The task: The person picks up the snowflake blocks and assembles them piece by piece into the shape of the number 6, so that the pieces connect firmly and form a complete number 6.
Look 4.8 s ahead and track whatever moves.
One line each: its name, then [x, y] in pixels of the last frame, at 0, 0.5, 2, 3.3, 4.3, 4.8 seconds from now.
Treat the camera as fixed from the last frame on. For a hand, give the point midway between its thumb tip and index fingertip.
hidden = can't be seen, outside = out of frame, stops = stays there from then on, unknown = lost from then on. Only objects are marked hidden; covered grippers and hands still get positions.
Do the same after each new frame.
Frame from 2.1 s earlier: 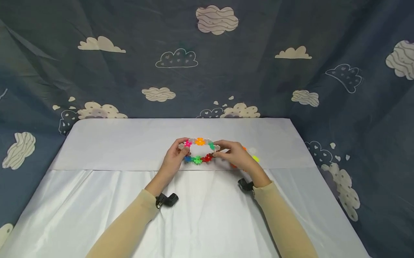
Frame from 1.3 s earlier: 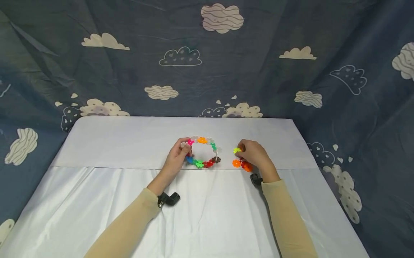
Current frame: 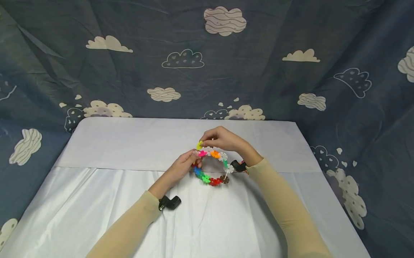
orange snowflake block: [247, 152] [247, 152] [247, 152] [247, 152] [238, 142] [204, 136]
left hand: [206, 156] [205, 157] [208, 158] [207, 153] [204, 146] [204, 147]
right hand: [207, 145] [205, 149] [205, 149] [231, 131] [244, 142] [212, 138]

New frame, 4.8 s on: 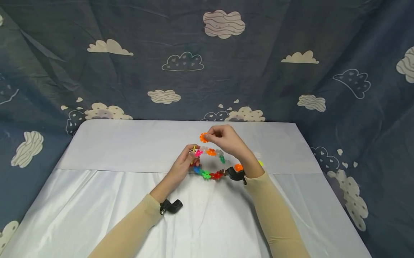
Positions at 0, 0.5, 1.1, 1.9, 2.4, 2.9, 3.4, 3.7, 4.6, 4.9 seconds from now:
multicolored snowflake block ring: [209, 163] [209, 166] [208, 166] [208, 162] [207, 162] [206, 163] [199, 164] [200, 169] [201, 171] [201, 172]
yellow snowflake block: [195, 149] [195, 151] [194, 150] [192, 149] [192, 149] [189, 151] [186, 152] stops
orange snowflake block: [204, 138] [196, 144] [194, 145] [192, 143] [191, 144] [189, 145] [182, 145] [183, 148] stops
orange snowflake block: [239, 168] [239, 168] [239, 168] [239, 168] [239, 165] [207, 134] [196, 134] [190, 136] [184, 140] [185, 140]
left hand: [204, 149] [204, 150] [203, 151] [200, 149] [199, 148] [198, 148] [192, 147] stops
right hand: [212, 139] [203, 145] [203, 147] [249, 150] [244, 166] [214, 135] [204, 135] [198, 137] [192, 140] [192, 141]

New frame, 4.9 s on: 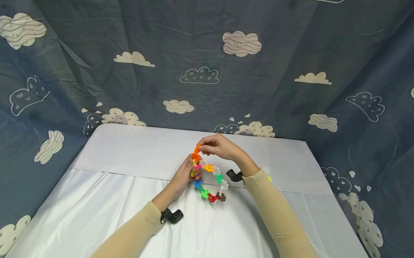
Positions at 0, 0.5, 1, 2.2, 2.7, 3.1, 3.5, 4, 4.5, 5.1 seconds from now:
multicolored snowflake block ring: [210, 182] [210, 184] [211, 186] [212, 189] [212, 190] [210, 190] [209, 190] [211, 191] [212, 193] [209, 174]
yellow snowflake block: [195, 163] [196, 164] [198, 165] [199, 166] [200, 168] [199, 167] [199, 167] [200, 168] [202, 169] hidden
orange snowflake block: [196, 157] [197, 158] [198, 159] [201, 160] [201, 161] [201, 160] [201, 161] [202, 162] [204, 162] [194, 153]
orange snowflake block: [197, 149] [198, 151] [200, 152] [203, 152] [202, 153] [201, 152] [201, 153] [202, 155] [204, 156] [194, 146]
left hand: [202, 156] [203, 157] [204, 158] [208, 157] [208, 158] [207, 157] [207, 158] [208, 159] [210, 159] [204, 155]
right hand: [204, 150] [205, 151] [207, 153] [209, 153] [209, 155] [208, 153] [208, 154] [209, 157] [211, 159] [240, 147]

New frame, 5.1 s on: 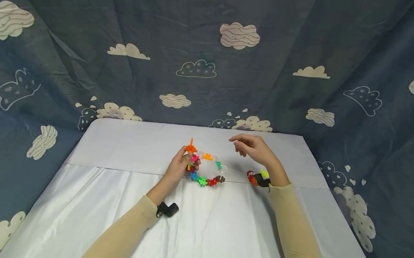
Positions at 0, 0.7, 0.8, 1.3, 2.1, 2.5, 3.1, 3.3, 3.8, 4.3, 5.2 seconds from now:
multicolored snowflake block ring: [206, 169] [202, 165] [202, 164] [201, 166] [206, 172] [207, 172] [206, 171] [206, 170] [206, 169] [204, 172] [208, 180]
orange snowflake block: [191, 149] [186, 148] [185, 147] [187, 150] [195, 155] [195, 155] [194, 154] [192, 153] [192, 153] [189, 155] [194, 160]
orange snowflake block: [191, 142] [185, 142] [184, 142] [185, 144] [192, 149] [192, 149] [190, 149] [189, 148] [189, 148] [191, 150] [194, 154]
orange snowflake block: [253, 180] [253, 180] [256, 182] [254, 162] [197, 142] [193, 144] [190, 143] [190, 143] [189, 142] [187, 142] [195, 149]
red snowflake block: hidden [250, 178] [250, 178] [250, 178] [250, 178] [250, 178] [250, 178] [250, 178] [250, 178] [247, 175] [227, 169]
left hand: [201, 151] [194, 146] [193, 145] [194, 142] [201, 149] [201, 149] [198, 146] [197, 146] [195, 144] [192, 144] [201, 149]
right hand: [237, 143] [260, 171] [261, 177] [256, 166] [204, 141] [200, 145] [198, 145] [210, 139] [261, 158] [253, 177] [232, 169]

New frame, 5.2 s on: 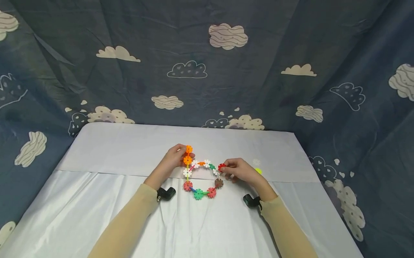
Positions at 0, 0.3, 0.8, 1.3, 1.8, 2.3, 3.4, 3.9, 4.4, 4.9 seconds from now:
red snowflake block: [221, 168] [212, 147] [199, 146] [197, 148] [195, 149] [193, 147] stops
white snowflake block: hidden hidden hidden hidden hidden hidden [208, 144] [196, 145] stops
right hand: [226, 168] [219, 151] [206, 147] [203, 148] [201, 149] [220, 141] [217, 147] [205, 147] [203, 149] [230, 141]

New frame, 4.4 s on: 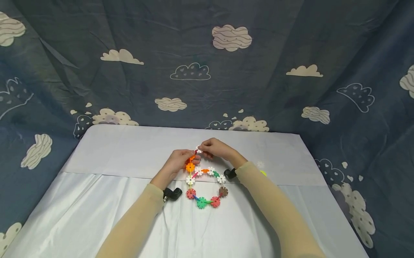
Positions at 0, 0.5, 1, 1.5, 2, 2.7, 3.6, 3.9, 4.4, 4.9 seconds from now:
red snowflake block: hidden [248, 173] [248, 172] [217, 151] [204, 149] [202, 150] stops
yellow snowflake block: [264, 173] [264, 173] [264, 173] [264, 173] [264, 173] [264, 173] [262, 173] [226, 151] [206, 150] [204, 150]
right hand: [206, 151] [233, 143] [254, 172] [226, 153] [212, 152] [209, 153] [264, 172] [233, 154] [213, 152] [211, 152]

